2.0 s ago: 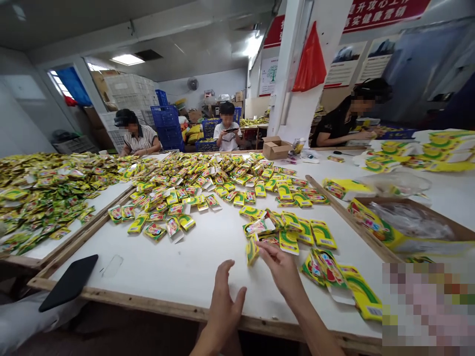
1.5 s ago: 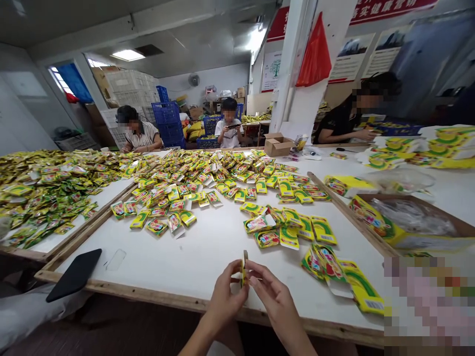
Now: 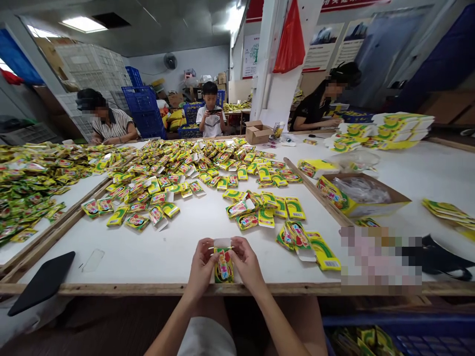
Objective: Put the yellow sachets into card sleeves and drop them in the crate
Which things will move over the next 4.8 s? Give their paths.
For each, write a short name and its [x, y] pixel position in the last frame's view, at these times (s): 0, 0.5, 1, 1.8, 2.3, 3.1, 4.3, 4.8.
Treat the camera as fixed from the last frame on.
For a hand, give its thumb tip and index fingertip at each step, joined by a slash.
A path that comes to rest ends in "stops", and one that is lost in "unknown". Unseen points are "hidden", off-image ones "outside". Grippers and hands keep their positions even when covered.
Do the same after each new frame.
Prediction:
yellow card sleeve: [266, 218] [266, 218] [266, 218] [266, 218] [240, 237] [222, 265] hidden hidden
left hand: [219, 252]/[216, 242] [220, 251]/[221, 249] [221, 246]/[221, 248] [220, 255]/[220, 250] [219, 257]/[214, 242] [221, 254]/[220, 247] [153, 210]/[154, 206] [139, 191]/[133, 190]
right hand: [229, 250]/[230, 239] [227, 250]/[225, 250] [227, 246]/[226, 249] [317, 274]/[307, 266] [252, 230]/[245, 222] [228, 246]/[227, 244] unknown

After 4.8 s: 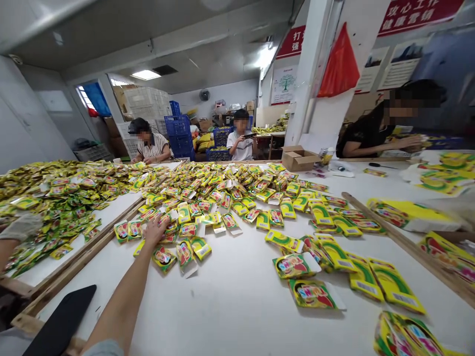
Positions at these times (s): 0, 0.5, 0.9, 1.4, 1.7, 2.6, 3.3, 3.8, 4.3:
yellow card sleeve: [186, 256] [228, 308] [236, 321] [240, 322] outside outside outside outside hidden
yellow card sleeve: [200, 247] [259, 302] [290, 332] [290, 332] [290, 332] [290, 332] [290, 332] [290, 332] [284, 329]
yellow card sleeve: [163, 258] [208, 295] [215, 318] stops
yellow card sleeve: hidden [198, 258] [207, 264] stops
left hand: [168, 218]/[163, 215] [233, 243]/[229, 228] [238, 329]/[227, 297] [230, 333]/[229, 297] outside outside/[277, 327] [290, 353]/[288, 349] outside [284, 336]/[268, 311]

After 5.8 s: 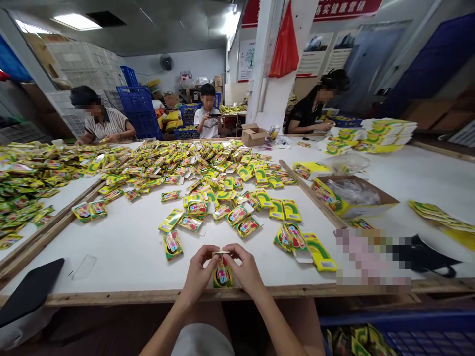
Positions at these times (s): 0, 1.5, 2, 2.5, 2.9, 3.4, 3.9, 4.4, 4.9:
yellow card sleeve: [172, 244] [173, 240] [175, 244] [165, 247] [216, 264] [219, 268] [219, 270] [221, 270] hidden
yellow card sleeve: [191, 223] [191, 223] [191, 223] [191, 223] [191, 223] [191, 223] [191, 223] [191, 223] [202, 234]
left hand: [219, 254]/[219, 251] [179, 241]/[169, 231] [181, 245]/[173, 234] [171, 240]/[169, 233] [219, 262]/[209, 244] [216, 255]/[217, 252] [217, 253]/[217, 249] [217, 258]/[221, 257] [202, 242]/[205, 228]

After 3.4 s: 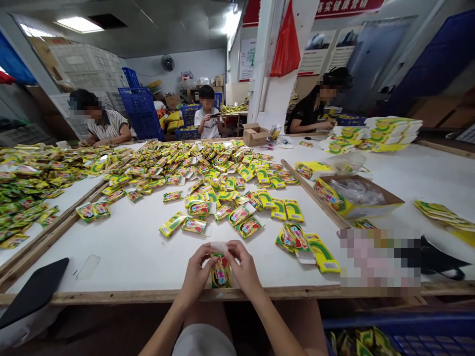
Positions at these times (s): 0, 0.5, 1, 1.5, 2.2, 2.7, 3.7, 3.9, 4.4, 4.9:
yellow card sleeve: [194, 226] [194, 226] [194, 226] [203, 235] [228, 270] [231, 272] hidden hidden hidden hidden
yellow card sleeve: [199, 209] [199, 209] [199, 209] [199, 209] [199, 209] [199, 209] [204, 209] [213, 234] [221, 269] [219, 272]
left hand: [218, 256]/[218, 252] [218, 254]/[219, 250] [218, 258]/[222, 258] [204, 242]/[207, 229] [227, 264]/[228, 259] [227, 258]/[230, 256] [207, 216]/[206, 200] [219, 238]/[208, 219] [220, 256]/[220, 253] [219, 254]/[219, 251]
right hand: [226, 250]/[223, 246] [224, 252]/[222, 251] [229, 259]/[225, 259] [310, 298]/[309, 292] [236, 255]/[232, 255] [233, 257]/[229, 254] unknown

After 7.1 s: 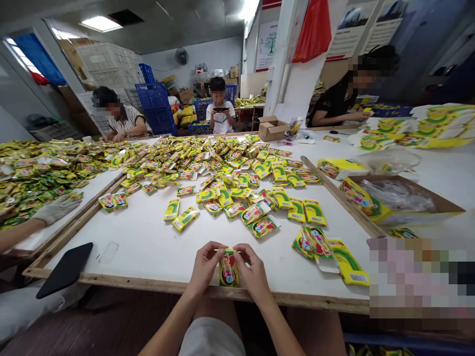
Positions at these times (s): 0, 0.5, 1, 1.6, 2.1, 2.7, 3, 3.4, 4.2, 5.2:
yellow card sleeve: [229, 268] [263, 279] hidden hidden hidden hidden hidden hidden hidden hidden
yellow card sleeve: [186, 219] [186, 219] [206, 237] [234, 269] [234, 273] [257, 277] hidden hidden hidden hidden
yellow card sleeve: [319, 244] [319, 244] [319, 244] [319, 244] [319, 244] [319, 244] [319, 244] [289, 247] [239, 272] [252, 273]
left hand: [225, 250]/[226, 250] [220, 247]/[217, 233] [206, 227]/[202, 219] [231, 255]/[233, 253] [233, 254]/[234, 252] [231, 262]/[231, 250] [234, 260]/[234, 256] [230, 260]/[229, 252] [238, 261]/[236, 255] [236, 256]/[238, 252]
right hand: [233, 252]/[232, 251] [269, 265]/[267, 262] [298, 283]/[296, 277] [240, 254]/[235, 254] [238, 253]/[236, 254] [267, 267]/[260, 264] [346, 274]/[352, 266] [297, 263]/[297, 241] [244, 254]/[241, 254] [269, 268]/[262, 266]

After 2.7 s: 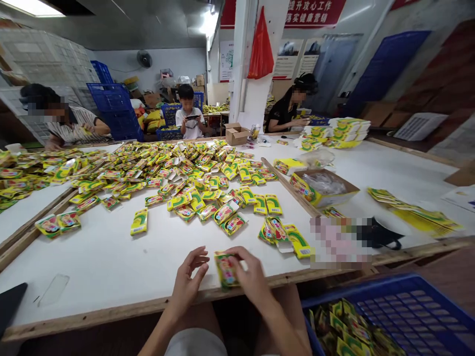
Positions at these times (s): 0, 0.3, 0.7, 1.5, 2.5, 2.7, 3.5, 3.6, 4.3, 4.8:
yellow card sleeve: [278, 230] [278, 230] [255, 237] [213, 269] [224, 267] [328, 312] hidden hidden hidden hidden
yellow card sleeve: [234, 224] [234, 224] [234, 224] [234, 224] [234, 224] [234, 224] [219, 263] [219, 264] [217, 267] [215, 268]
left hand: [205, 261]/[205, 250] [209, 259]/[209, 255] [204, 260]/[204, 252] [212, 259]/[211, 254] [209, 255]/[212, 250] [224, 241]/[227, 236] [217, 260]/[213, 244] [215, 258]/[213, 244] [213, 253]/[215, 249] [212, 250]/[213, 250]
right hand: [237, 258]/[232, 257] [297, 250]/[301, 243] [263, 249]/[262, 231] [217, 251]/[215, 252] [239, 259]/[233, 259] [312, 281]/[309, 281] [227, 254]/[230, 245] [227, 255]/[229, 245] [221, 248]/[217, 248] [218, 247]/[215, 250]

